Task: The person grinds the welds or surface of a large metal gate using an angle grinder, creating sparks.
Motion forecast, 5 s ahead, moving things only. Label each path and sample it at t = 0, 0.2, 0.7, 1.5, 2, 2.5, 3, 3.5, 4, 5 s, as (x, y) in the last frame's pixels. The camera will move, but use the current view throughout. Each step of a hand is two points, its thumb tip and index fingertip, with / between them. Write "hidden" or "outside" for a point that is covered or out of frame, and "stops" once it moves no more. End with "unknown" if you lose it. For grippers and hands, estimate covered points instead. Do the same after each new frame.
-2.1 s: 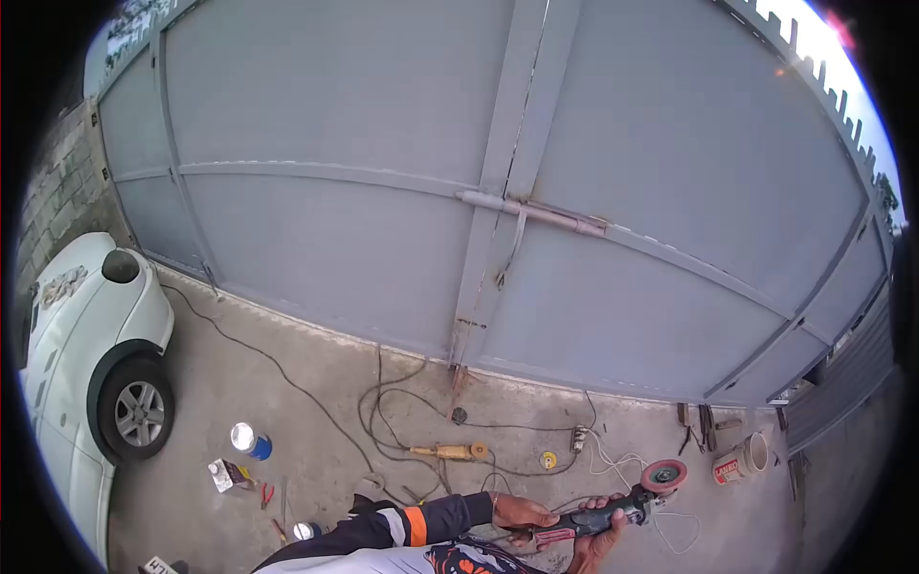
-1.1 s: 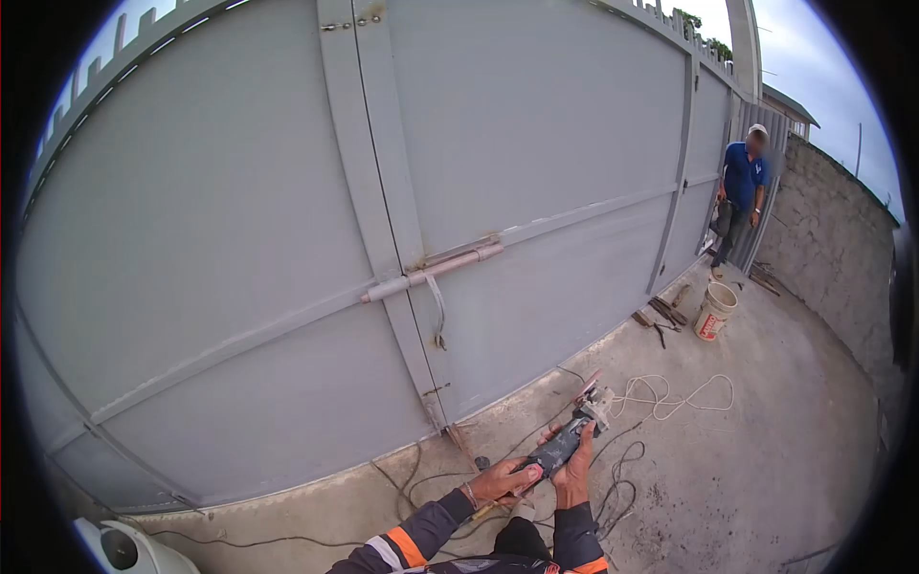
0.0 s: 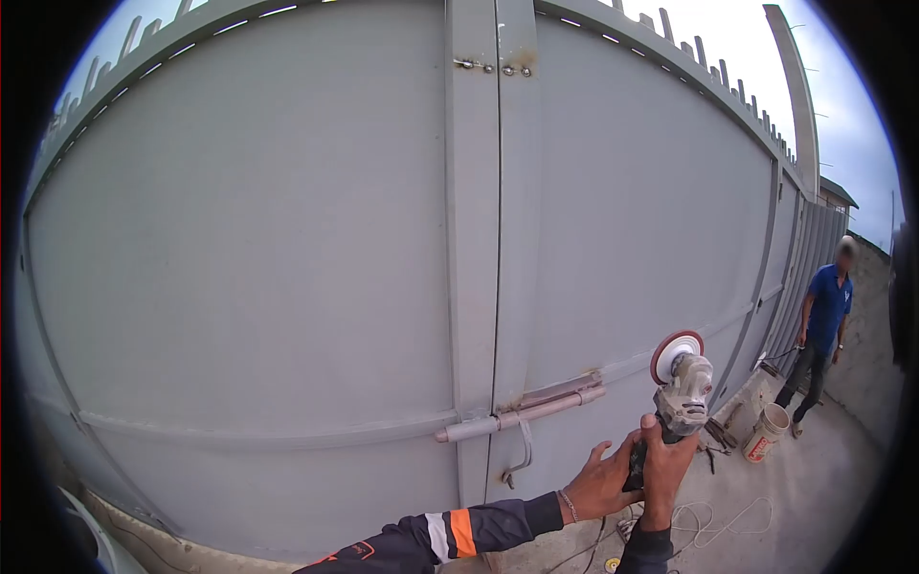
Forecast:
corded angle grinder with red disc: (678, 409) (704, 264) (640, 47) (575, 60) (569, 65) (564, 65) stops
left hand: (645, 495)/(636, 430) (682, 387)/(659, 298) (684, 151)/(615, 74) (622, 137)/(580, 112) (612, 134)/(581, 123) (608, 129)/(584, 123) stops
right hand: (646, 417)/(668, 404) (666, 268)/(690, 260) (613, 59)/(631, 57) (562, 82)/(574, 66) (556, 87)/(569, 70) (553, 89)/(567, 68) stops

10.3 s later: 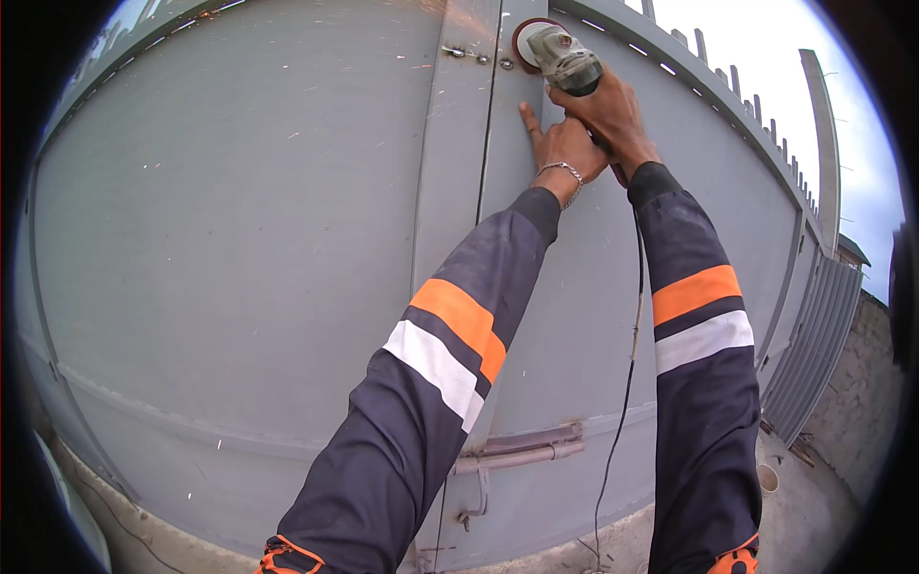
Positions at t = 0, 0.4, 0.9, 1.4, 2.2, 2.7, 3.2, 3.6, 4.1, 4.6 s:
corded angle grinder with red disc: (573, 69) (573, 69) (575, 70) (581, 66) (569, 67) (570, 69) (566, 70) (582, 69) (572, 72) (559, 55)
right hand: (550, 91)/(579, 72) (551, 91)/(579, 72) (553, 93)/(581, 75) (556, 87)/(587, 69) (550, 90)/(578, 68) (550, 93)/(577, 72) (548, 93)/(573, 71) (560, 91)/(589, 72) (550, 94)/(577, 72) (538, 81)/(563, 59)

